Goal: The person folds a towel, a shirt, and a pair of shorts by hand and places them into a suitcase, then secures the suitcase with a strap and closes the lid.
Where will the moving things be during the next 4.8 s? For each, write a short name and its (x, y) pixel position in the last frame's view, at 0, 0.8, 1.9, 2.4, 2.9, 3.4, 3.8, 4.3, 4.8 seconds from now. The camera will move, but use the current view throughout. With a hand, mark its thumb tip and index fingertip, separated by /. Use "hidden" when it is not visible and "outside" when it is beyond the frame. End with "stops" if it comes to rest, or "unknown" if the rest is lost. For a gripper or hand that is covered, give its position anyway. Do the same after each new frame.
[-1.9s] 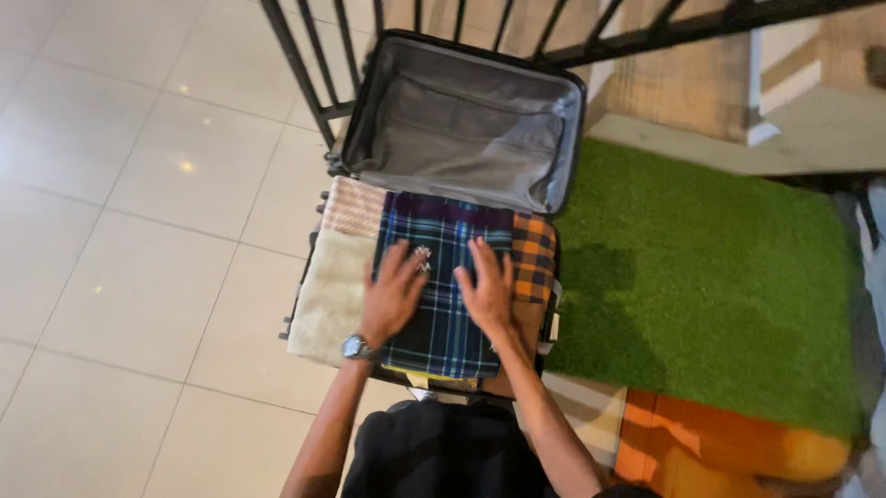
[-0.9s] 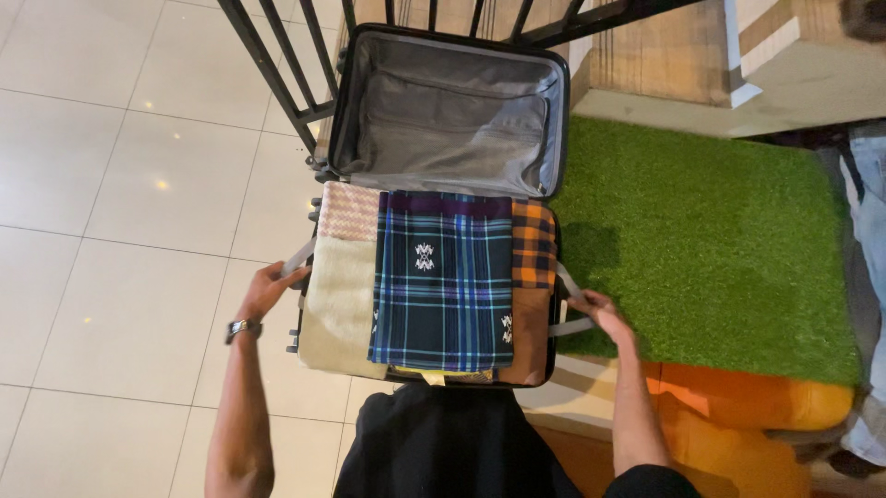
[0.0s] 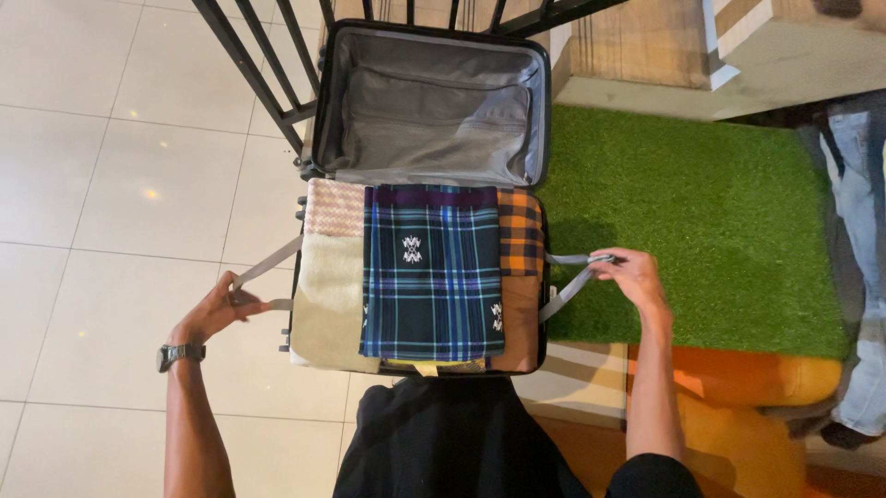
gray strap with buckle socket: (252, 275) (257, 278) (278, 261) (326, 254) (320, 259) (316, 247) (344, 242) (365, 256) (367, 257)
gray strap with buckle prongs: (581, 268) (530, 271) (522, 262) (507, 255) (508, 260) (510, 256) (514, 249) (506, 260) (499, 263)
left hand: (264, 306)/(246, 292) (261, 294)/(251, 272) (277, 268)/(264, 241) (343, 264)/(335, 245) (328, 269)/(321, 252) (323, 261)/(314, 241) (390, 263)/(391, 256) (430, 279)/(425, 271) (432, 280)/(429, 271)
right hand: (597, 263)/(592, 254) (524, 266)/(513, 258) (513, 278)/(507, 252) (498, 267)/(490, 245) (496, 277)/(496, 250) (501, 271)/(504, 247) (462, 272)/(456, 252) (444, 285)/(440, 264) (460, 280)/(432, 250)

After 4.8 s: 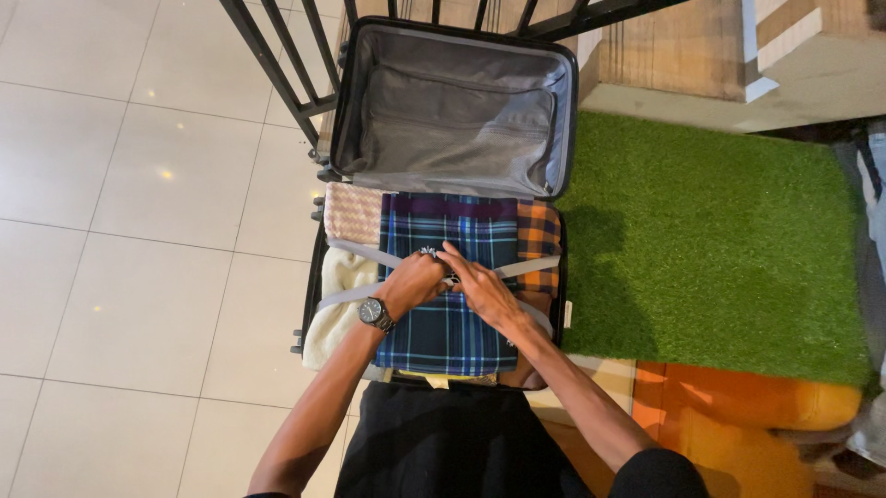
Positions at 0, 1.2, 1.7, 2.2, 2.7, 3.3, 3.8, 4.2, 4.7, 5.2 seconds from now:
gray strap with buckle socket: (379, 260) (381, 260) (398, 263) (398, 263) (398, 263) (398, 263) hidden hidden hidden hidden
gray strap with buckle prongs: (514, 270) (515, 265) (470, 270) (470, 270) (470, 270) (470, 270) hidden hidden hidden hidden
gray fabric suitcase divider flap: (458, 130) (458, 130) (458, 130) (448, 135) (477, 130) (444, 180) (416, 256) (438, 243) stops
left hand: (443, 283)/(441, 275) (445, 296)/(451, 271) (359, 134)/(354, 116) (366, 133)/(359, 135) (384, 136)/(352, 115) (288, 180)/(294, 171) (276, 290)/(295, 286) (319, 273)/(354, 250) (734, 261)/(737, 251) (834, 256)/(833, 251)
right hand: (472, 284)/(444, 253) (443, 293)/(447, 260) (519, 153)/(542, 136) (518, 144)/(527, 138) (557, 143)/(554, 109) (590, 246)/(589, 240) (539, 325)/(516, 324) (557, 313)/(537, 298) (696, 269)/(690, 265) (864, 236)/outside

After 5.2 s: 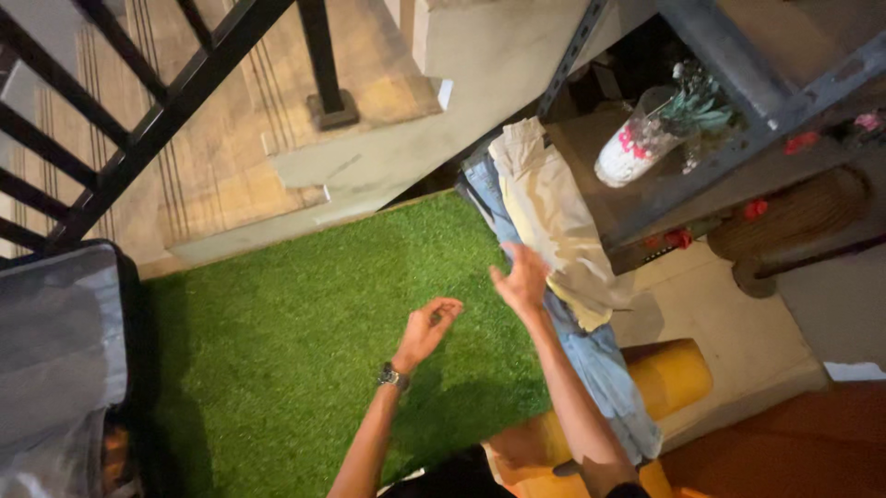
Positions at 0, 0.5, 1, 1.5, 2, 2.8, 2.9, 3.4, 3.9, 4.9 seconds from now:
beige shorts: (558, 214) (561, 204) (511, 266) (382, 398) (358, 391) (352, 369) (347, 347) (352, 330) (353, 331) (354, 339)
left hand: (455, 313)/(458, 304) (463, 293)/(468, 285) (445, 278)/(412, 234) (318, 391)/(312, 372) (287, 442)/(254, 431) (238, 348)/(236, 345) (230, 309)/(228, 311) (238, 267)/(234, 274) (257, 388)/(251, 391) (259, 445)/(245, 423)
right hand: (492, 269)/(505, 245) (564, 220)/(570, 210) (530, 232)/(520, 227) (435, 365)/(436, 338) (437, 392)/(438, 368) (423, 297)/(425, 294) (411, 278)/(413, 258) (401, 204)/(411, 203) (439, 298)/(454, 287) (415, 443)/(420, 429)

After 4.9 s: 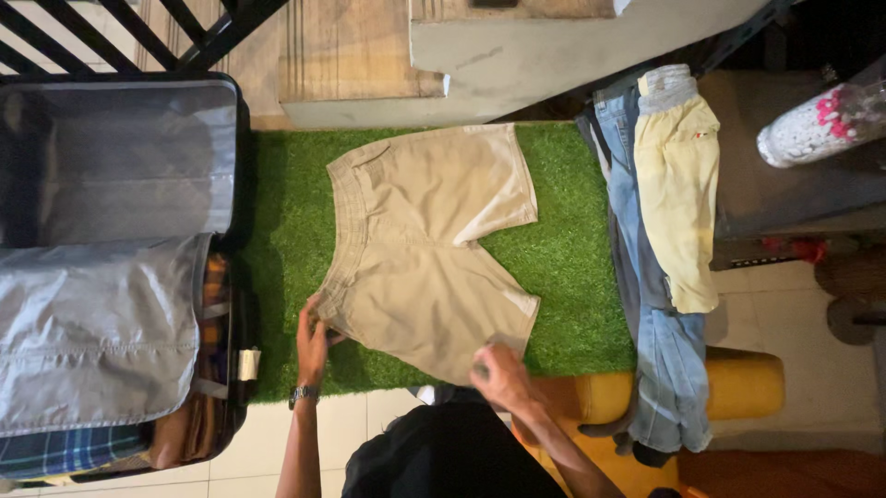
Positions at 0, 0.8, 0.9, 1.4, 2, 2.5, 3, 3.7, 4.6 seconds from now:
beige shorts: (429, 252) (425, 248) (421, 259) (427, 234) (423, 231) (424, 229) (425, 228) (426, 229) (423, 248)
left hand: (324, 321)/(316, 297) (318, 319)/(321, 310) (313, 331)/(314, 319) (308, 255)/(310, 255) (333, 194)/(326, 188) (328, 191)/(319, 188) (332, 202)/(310, 190) (338, 242)/(317, 248) (337, 204)/(327, 205)
right hand: (465, 365)/(472, 354) (496, 361)/(501, 366) (505, 368)/(491, 367) (528, 250)/(525, 247) (506, 178)/(510, 183) (513, 198)/(511, 205) (509, 239)/(519, 242) (516, 244)/(527, 254) (489, 200)/(491, 193)

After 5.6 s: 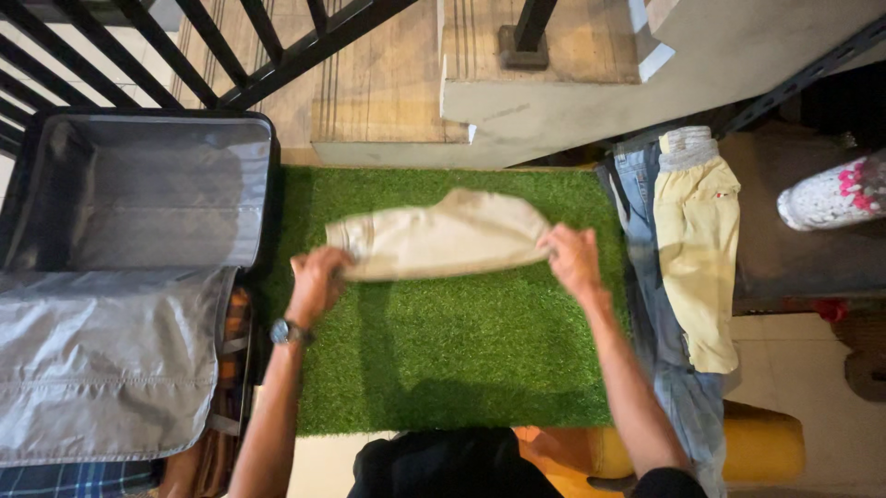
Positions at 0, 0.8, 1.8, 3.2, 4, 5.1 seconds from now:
beige shorts: (443, 238) (436, 298) (440, 309) (439, 301) (439, 301) (434, 311)
left hand: (338, 272)/(353, 265) (413, 300)/(409, 273) (462, 245)/(460, 236) (439, 316)/(434, 283) (404, 301)/(389, 279) (461, 295)/(472, 273)
right hand: (547, 250)/(538, 251) (418, 294)/(424, 261) (521, 253)/(528, 253) (441, 309)/(449, 281) (514, 300)/(516, 292) (520, 266)/(514, 260)

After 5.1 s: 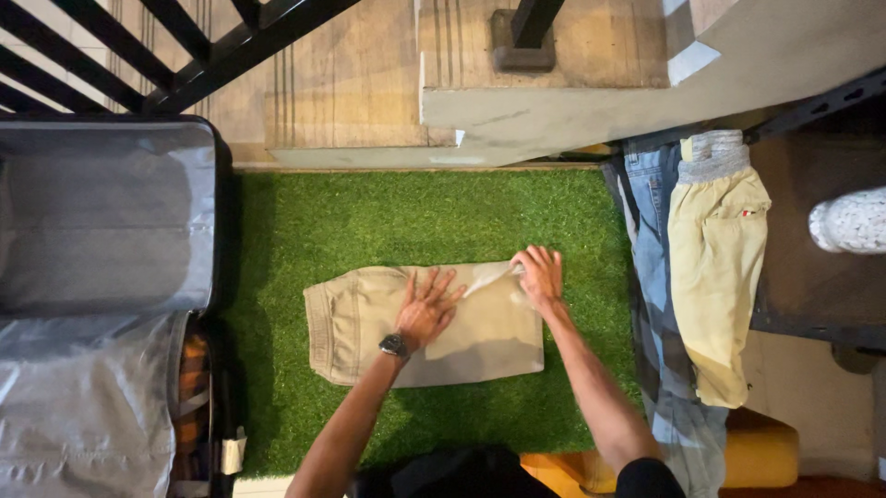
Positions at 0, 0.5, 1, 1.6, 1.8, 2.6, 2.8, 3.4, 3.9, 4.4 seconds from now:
beige shorts: (426, 325) (430, 326) (430, 326) (429, 324) (431, 322) (462, 325) stops
left hand: (455, 307)/(467, 283) (453, 312)/(462, 294) (429, 308)/(425, 278) (331, 317)/(303, 308) (337, 320)/(317, 309) (441, 331)/(420, 289) (460, 349)/(434, 307) (400, 344)/(387, 325) (414, 341)/(397, 331) (420, 340)/(393, 321)
right hand: (519, 268)/(513, 263) (455, 294)/(457, 266) (459, 295)/(456, 269) (462, 299)/(431, 276) (456, 298)/(428, 271) (448, 298)/(452, 262) (438, 291)/(443, 268) (436, 293)/(435, 275) (444, 292)/(440, 278) (487, 298)/(495, 269)

